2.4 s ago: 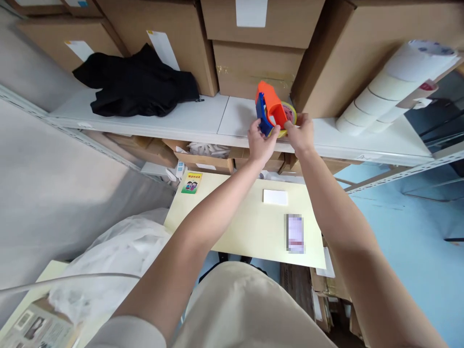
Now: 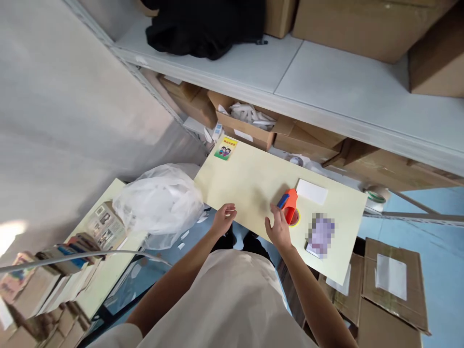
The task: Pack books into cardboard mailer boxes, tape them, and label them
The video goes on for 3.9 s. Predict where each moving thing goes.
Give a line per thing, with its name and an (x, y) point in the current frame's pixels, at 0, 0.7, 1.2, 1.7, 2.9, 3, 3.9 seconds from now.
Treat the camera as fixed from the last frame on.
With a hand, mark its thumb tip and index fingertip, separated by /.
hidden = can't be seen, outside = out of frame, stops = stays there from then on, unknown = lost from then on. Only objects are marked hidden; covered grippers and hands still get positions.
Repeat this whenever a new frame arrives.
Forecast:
white foam wrapping sheet: hidden hidden hidden (119, 206) (206, 201) (218, 199) (237, 193)
left hand: (236, 212)/(235, 208) (140, 252)/(145, 246) (131, 239)/(131, 234) (132, 211)/(127, 202) (189, 195)/(190, 181) (197, 187)/(196, 182) (218, 181)/(212, 171)
right hand: (269, 219)/(269, 206) (162, 231)/(167, 224) (149, 208)/(140, 200) (118, 201)/(122, 202) (240, 196)/(248, 198) (257, 193)/(263, 195) (260, 206)/(271, 198)

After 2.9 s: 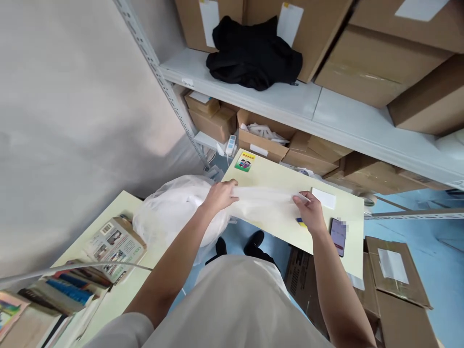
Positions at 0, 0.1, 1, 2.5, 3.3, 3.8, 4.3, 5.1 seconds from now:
small yellow and green book: (245, 161) (245, 161) (245, 161) (246, 161) (275, 209) (274, 212) (274, 212) (287, 211)
white foam wrapping sheet: (264, 202) (273, 201) (264, 200) (262, 199) (262, 199) (262, 199) (261, 198) (277, 197)
left hand: (237, 200)/(236, 187) (244, 192)/(241, 188) (244, 190)/(236, 181) unknown
right hand: (294, 196)/(296, 199) (307, 193)/(307, 196) (284, 211)/(293, 204) (248, 167)/(249, 166) (281, 216)/(280, 215) (281, 222)/(284, 217) (280, 213)/(285, 213) (292, 215)/(293, 214)

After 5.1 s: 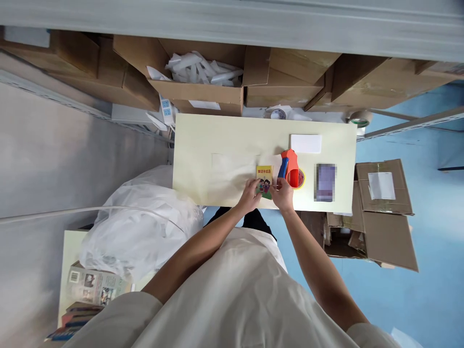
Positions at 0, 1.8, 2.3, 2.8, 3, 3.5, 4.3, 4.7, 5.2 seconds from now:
small yellow and green book: (264, 181) (247, 178) (240, 177) (224, 160) (207, 142) (197, 129) (195, 134) stops
white foam wrapping sheet: (243, 176) (247, 172) (239, 172) (222, 155) (205, 136) (196, 124) (195, 129) stops
left hand: (258, 193)/(262, 181) (241, 177)/(244, 173) (232, 181)/(230, 176) (219, 169)/(215, 165) (199, 149)/(196, 147) unknown
right hand: (269, 186)/(271, 183) (244, 183)/(248, 177) (245, 186)/(248, 179) (228, 175)/(232, 163) (211, 158)/(214, 146) (203, 152)/(208, 138) (238, 223)/(236, 211) (175, 316)/(174, 303) outside

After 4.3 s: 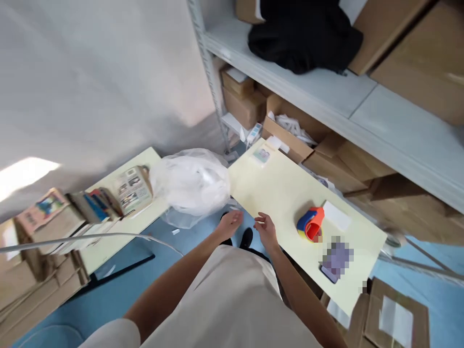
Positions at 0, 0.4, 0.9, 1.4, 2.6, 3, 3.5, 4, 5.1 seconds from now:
brown cardboard mailer box: (11, 266) (11, 266) (11, 266) (19, 269) (53, 273) (4, 322) (109, 265) (234, 243) (278, 196)
left hand: (243, 218)/(243, 216) (160, 245)/(163, 240) outside outside outside outside outside unknown
right hand: (255, 223)/(257, 215) (175, 243)/(177, 236) (42, 316)/(44, 307) (1, 285)/(9, 272) unknown

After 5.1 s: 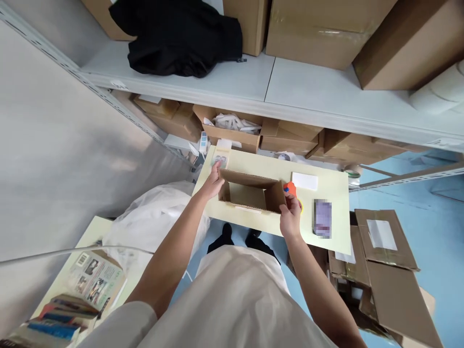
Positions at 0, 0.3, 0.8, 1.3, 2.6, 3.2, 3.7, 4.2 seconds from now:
orange and blue tape dispenser: (291, 193) (291, 193) (291, 193) (291, 193) (291, 193) (290, 198) (301, 190) (270, 183)
left hand: (223, 181)/(222, 164) (225, 188)/(219, 171) (224, 210)/(228, 180) (223, 191)/(225, 182) (238, 200)/(243, 181) (244, 203)/(250, 182) (243, 206)/(246, 188) (240, 195)/(243, 178)
right hand: (280, 206)/(283, 196) (280, 200)/(283, 191) (266, 204)/(272, 187) (267, 199)/(268, 195) (271, 201)/(273, 190) (282, 207)/(285, 203) (304, 197)/(302, 200) (272, 174)/(276, 188)

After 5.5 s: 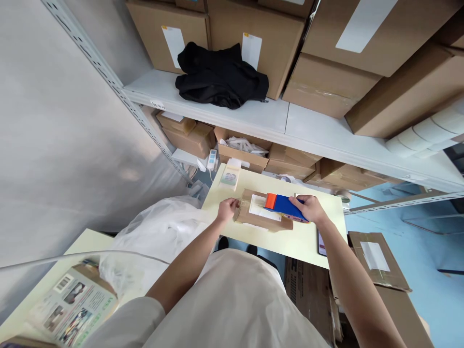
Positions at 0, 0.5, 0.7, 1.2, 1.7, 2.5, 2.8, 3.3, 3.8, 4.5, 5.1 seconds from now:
orange and blue tape dispenser: (286, 207) (282, 211) (283, 210) (281, 217) (304, 219) (308, 223) (310, 225) (314, 226) (302, 225) stops
brown cardboard mailer box: (263, 212) (262, 214) (262, 215) (261, 222) (261, 218) (255, 212) (254, 212) (253, 213) (257, 214) (262, 212) (260, 211)
left hand: (238, 202)/(239, 205) (250, 207)/(244, 188) (254, 225)/(260, 193) (249, 230)/(258, 200) (249, 230)/(256, 199) (283, 235)/(281, 207) (282, 240)/(283, 211) (281, 238)/(280, 222) (252, 207)/(251, 193) (240, 190)/(241, 187) (234, 214)/(235, 201)
right hand: (289, 198)/(298, 210) (287, 203)/(293, 214) (287, 203)/(293, 215) (282, 206)/(291, 219) (302, 215)/(312, 226) (307, 222)/(318, 232) (310, 223)/(320, 234) (291, 222)/(298, 230) (294, 235)/(294, 233) (291, 205)/(289, 200) (287, 229)/(292, 217)

